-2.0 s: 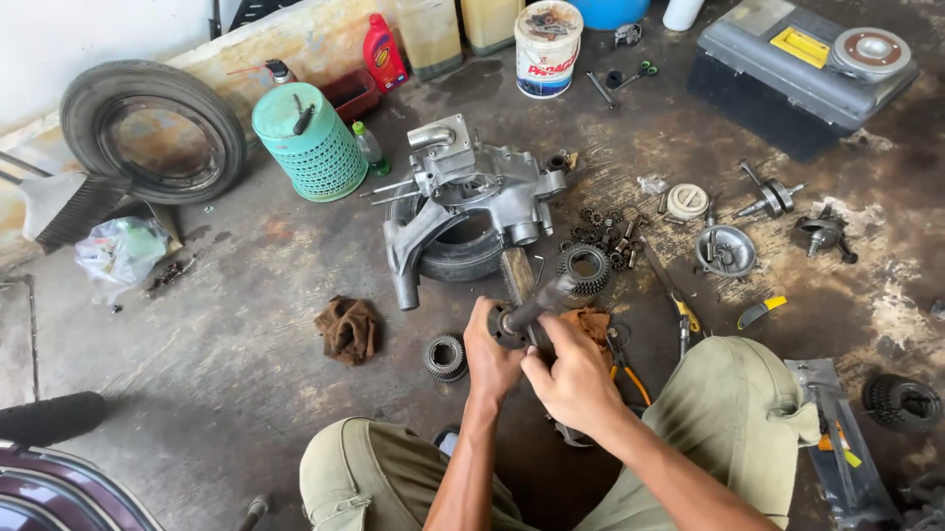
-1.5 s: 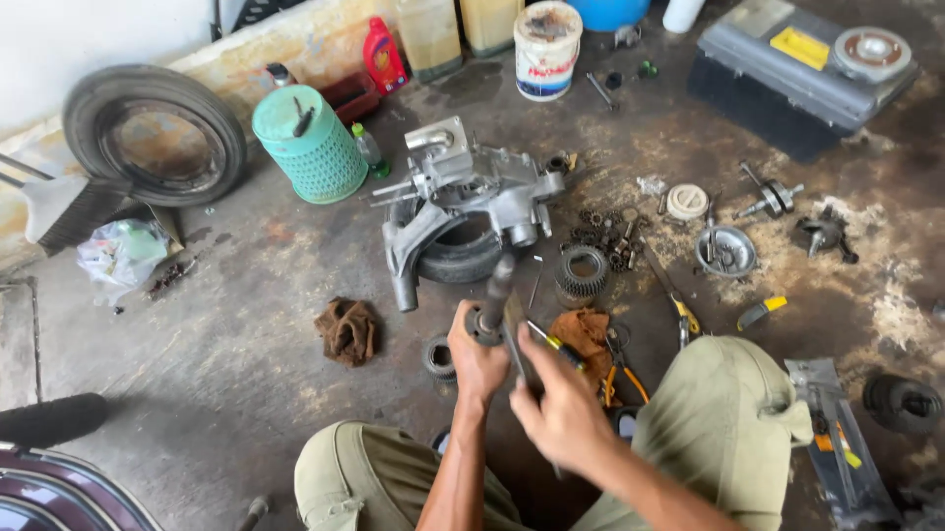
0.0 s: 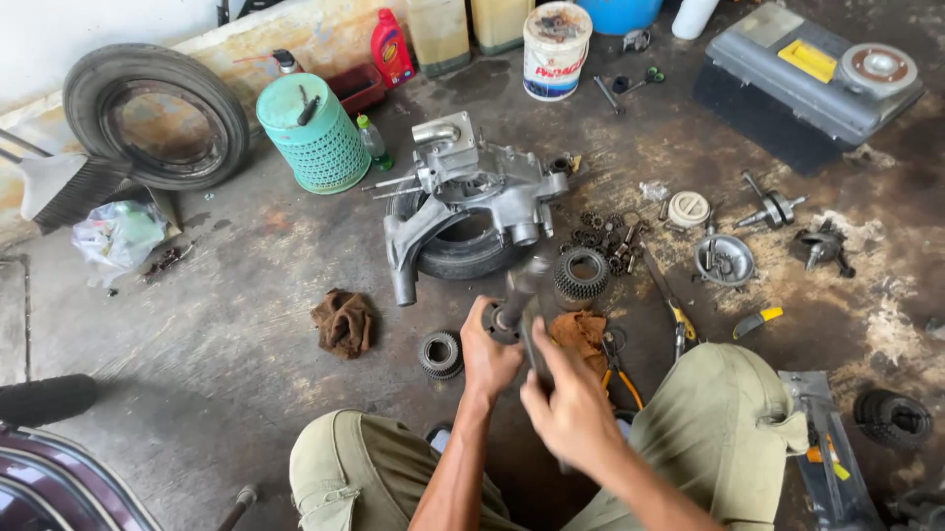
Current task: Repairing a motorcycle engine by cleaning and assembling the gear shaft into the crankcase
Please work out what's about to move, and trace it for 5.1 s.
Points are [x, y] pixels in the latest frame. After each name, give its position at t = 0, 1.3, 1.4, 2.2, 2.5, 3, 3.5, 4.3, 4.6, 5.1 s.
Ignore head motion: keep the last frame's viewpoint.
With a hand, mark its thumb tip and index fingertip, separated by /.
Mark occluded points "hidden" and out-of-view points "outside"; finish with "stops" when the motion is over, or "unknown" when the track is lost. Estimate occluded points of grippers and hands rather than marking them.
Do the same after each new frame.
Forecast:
splined steel gear shaft: [511, 310] [546, 389] [546, 389] [563, 383] [557, 373] [552, 374] [571, 374] [575, 375] [565, 380] [578, 390]
flat metal file: [539, 361] [585, 310] [584, 310] [586, 318] [601, 311] [567, 337] [560, 330] [569, 320] [577, 337] [576, 336]
left hand: [535, 324]/[511, 317] [564, 365]/[546, 324] [565, 366]/[544, 326] [576, 366]/[557, 315] [567, 354]/[544, 314] [540, 343]/[516, 320] [537, 346]/[530, 323] [544, 355]/[534, 337] [534, 346]/[530, 333] [546, 351]/[540, 336]
right hand: [531, 380]/[536, 327] [555, 375]/[555, 337] [555, 374]/[552, 339] [571, 335]/[561, 330] [594, 341]/[626, 275] [591, 361]/[576, 323] [564, 331]/[578, 313] [574, 323]/[588, 314] [576, 337]/[592, 327] [582, 335]/[599, 323]

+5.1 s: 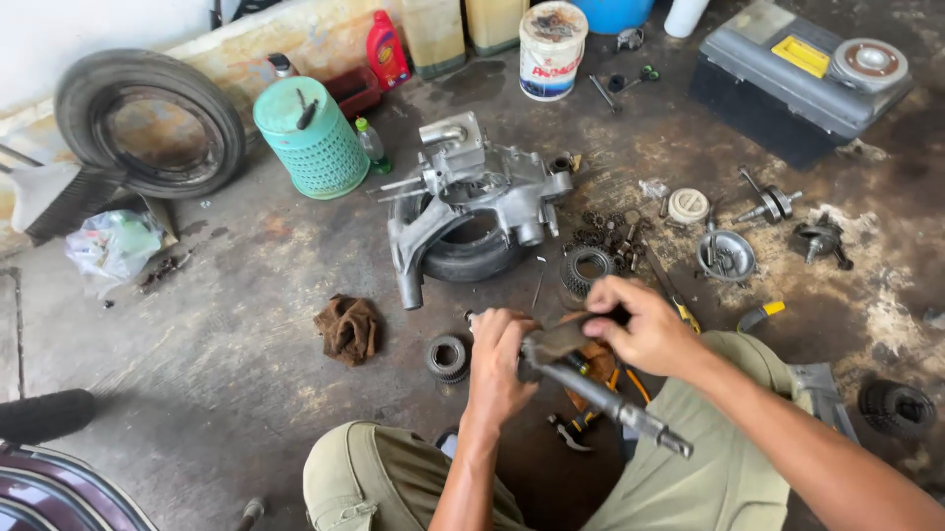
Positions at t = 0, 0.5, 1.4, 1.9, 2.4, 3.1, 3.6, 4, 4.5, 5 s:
splined steel gear shaft: [580, 383] [583, 386] [525, 356] [525, 328] [504, 300] [524, 302] [522, 302] [526, 302] [518, 304] [514, 300]
flat metal file: [576, 330] [563, 339] [564, 297] [591, 284] [582, 292] [573, 296] [569, 297] [554, 321] [599, 291] [569, 289]
left hand: [547, 346]/[541, 331] [551, 360]/[541, 329] [563, 356]/[540, 332] [556, 348]/[534, 321] [550, 345]/[533, 332] [562, 361]/[548, 337] [562, 360]/[549, 338] [560, 358]/[548, 338] [551, 365]/[544, 339] [555, 337]/[530, 332]
right hand: [582, 330]/[599, 317] [568, 334]/[589, 322] [592, 337]/[579, 284] [608, 301]/[589, 272] [611, 298]/[594, 277] [574, 305]/[581, 292] [573, 302]/[581, 292] [573, 312]/[576, 298] [612, 287]/[615, 277] [590, 285]/[589, 281]

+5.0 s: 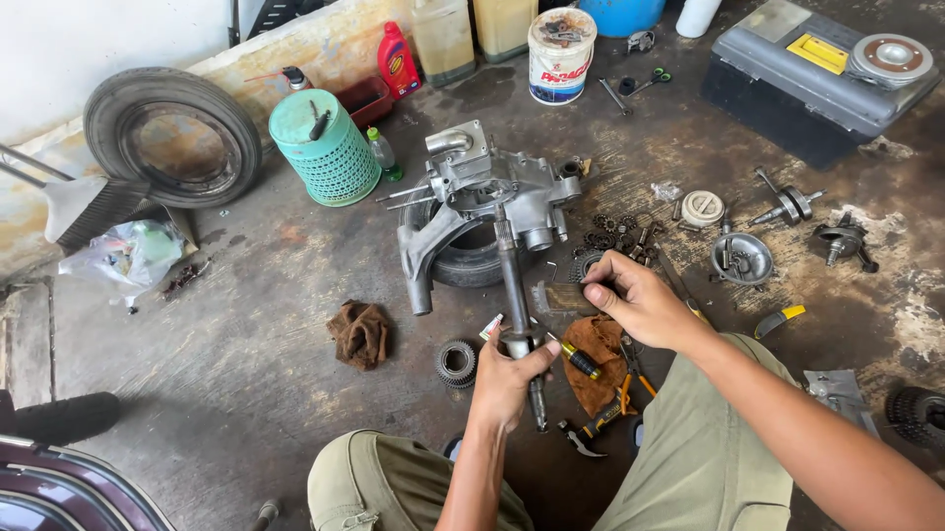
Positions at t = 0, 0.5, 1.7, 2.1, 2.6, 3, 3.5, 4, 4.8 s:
splined steel gear shaft: [518, 307] [501, 300] [538, 303] [542, 304] [540, 308] [541, 303] [541, 307] [539, 301] [546, 314]
flat metal file: [573, 296] [566, 296] [571, 322] [558, 337] [559, 341] [563, 338] [550, 351] [549, 341] [582, 338]
left hand: [559, 344]/[534, 339] [540, 339]/[527, 335] [558, 366]/[548, 350] [559, 367]/[547, 349] [558, 371]/[547, 353] [563, 371]/[550, 351] [565, 369]/[552, 353] [557, 362]/[541, 345] [559, 382]/[552, 362]
right hand: [594, 292]/[593, 288] [582, 292]/[582, 288] [580, 317]/[598, 303] [559, 332]/[578, 316] [563, 337]/[581, 318] [568, 336]/[590, 317] [553, 351]/[578, 328] [555, 341]/[583, 326] [600, 332]/[609, 311]

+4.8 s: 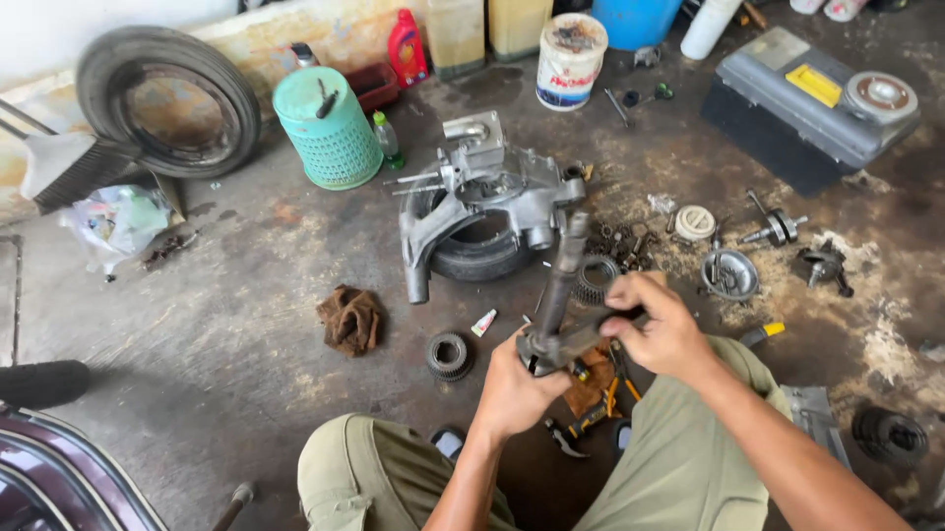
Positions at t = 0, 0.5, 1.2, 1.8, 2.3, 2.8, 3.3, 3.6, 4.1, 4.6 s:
splined steel gear shaft: [554, 307] [555, 308] [557, 308] [531, 319] [537, 315] [552, 323] [545, 317] [533, 313] [518, 306] [526, 312]
flat metal file: [588, 333] [573, 339] [566, 344] [616, 307] [564, 343] [575, 349] [570, 346] [620, 293] [620, 294] [581, 298]
left hand: [563, 376]/[557, 355] [565, 380]/[561, 356] [567, 382]/[560, 357] [564, 370]/[551, 357] [572, 387]/[573, 371] [579, 399]/[591, 377] [575, 395]/[577, 384] [563, 383]/[552, 351] [541, 337]/[536, 332] [552, 369]/[551, 351]
right hand: [606, 328]/[617, 308] [587, 332]/[606, 317] [570, 343]/[592, 323] [626, 302]/[637, 287] [570, 338]/[589, 317] [585, 341]/[604, 325] [584, 340]/[601, 316] [630, 287]/[650, 280] [625, 293]/[638, 292] [585, 309]/[601, 295]

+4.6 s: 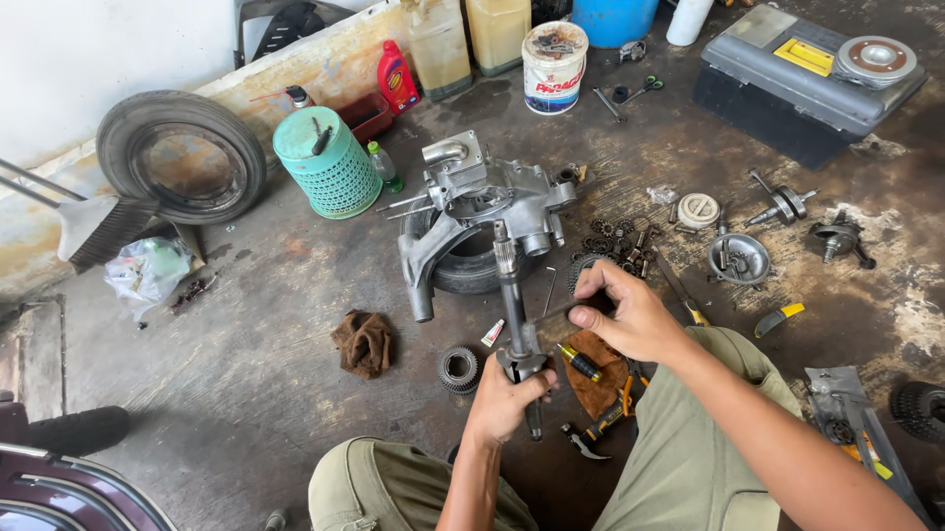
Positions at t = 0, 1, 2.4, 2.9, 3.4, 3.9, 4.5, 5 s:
flat metal file: [569, 307] [547, 356] [552, 349] [577, 314] [552, 341] [554, 340] [541, 351] [584, 312]
left hand: [547, 379]/[546, 361] [554, 391]/[558, 370] [552, 391]/[553, 379] [540, 378]/[537, 362] [548, 387]/[550, 375] [550, 382]/[541, 367] [552, 385]/[546, 359] [546, 398]/[548, 379]
right hand: [573, 317]/[588, 301] [550, 353]/[567, 333] [564, 346]/[578, 322] [583, 317]/[601, 302] [567, 333]/[573, 313] [561, 333]/[586, 317] [553, 349]/[560, 326] [595, 311]/[607, 300]

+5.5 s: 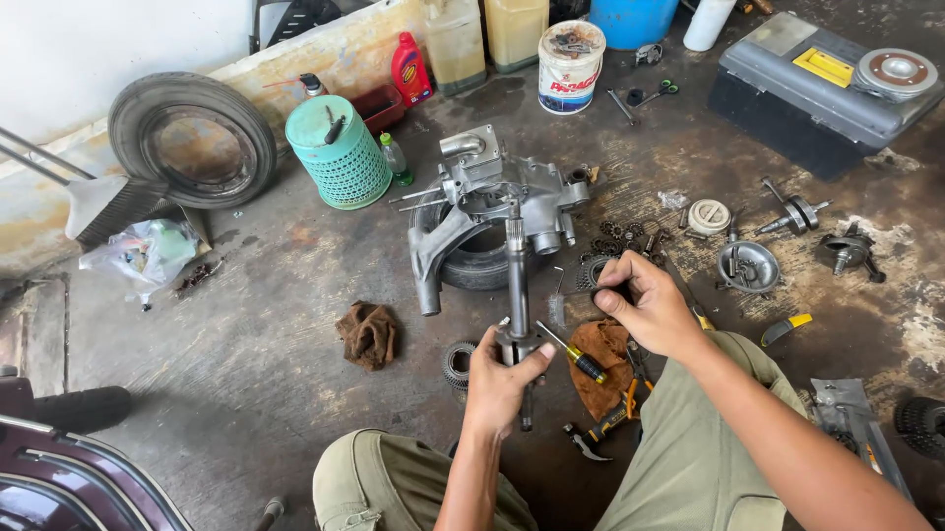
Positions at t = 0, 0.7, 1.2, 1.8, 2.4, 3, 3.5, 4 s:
splined steel gear shaft: [520, 310] [532, 307] [536, 309] [531, 304] [544, 307] [536, 310] [525, 318] [502, 307]
flat metal file: [589, 305] [549, 344] [558, 341] [573, 331] [567, 338] [576, 334] [602, 301] [585, 347]
left hand: [551, 352]/[535, 337] [566, 369]/[569, 360] [567, 370]/[558, 357] [568, 366]/[555, 356] [572, 372]/[558, 358] [566, 371]/[557, 352] [557, 360]/[541, 347] [542, 342]/[519, 326]
right hand: [599, 301]/[614, 290] [558, 340]/[576, 321] [563, 338]/[583, 317] [576, 326]/[597, 318] [569, 330]/[592, 313] [587, 328]/[610, 312] [621, 297]/[628, 298] [589, 368]/[579, 299]

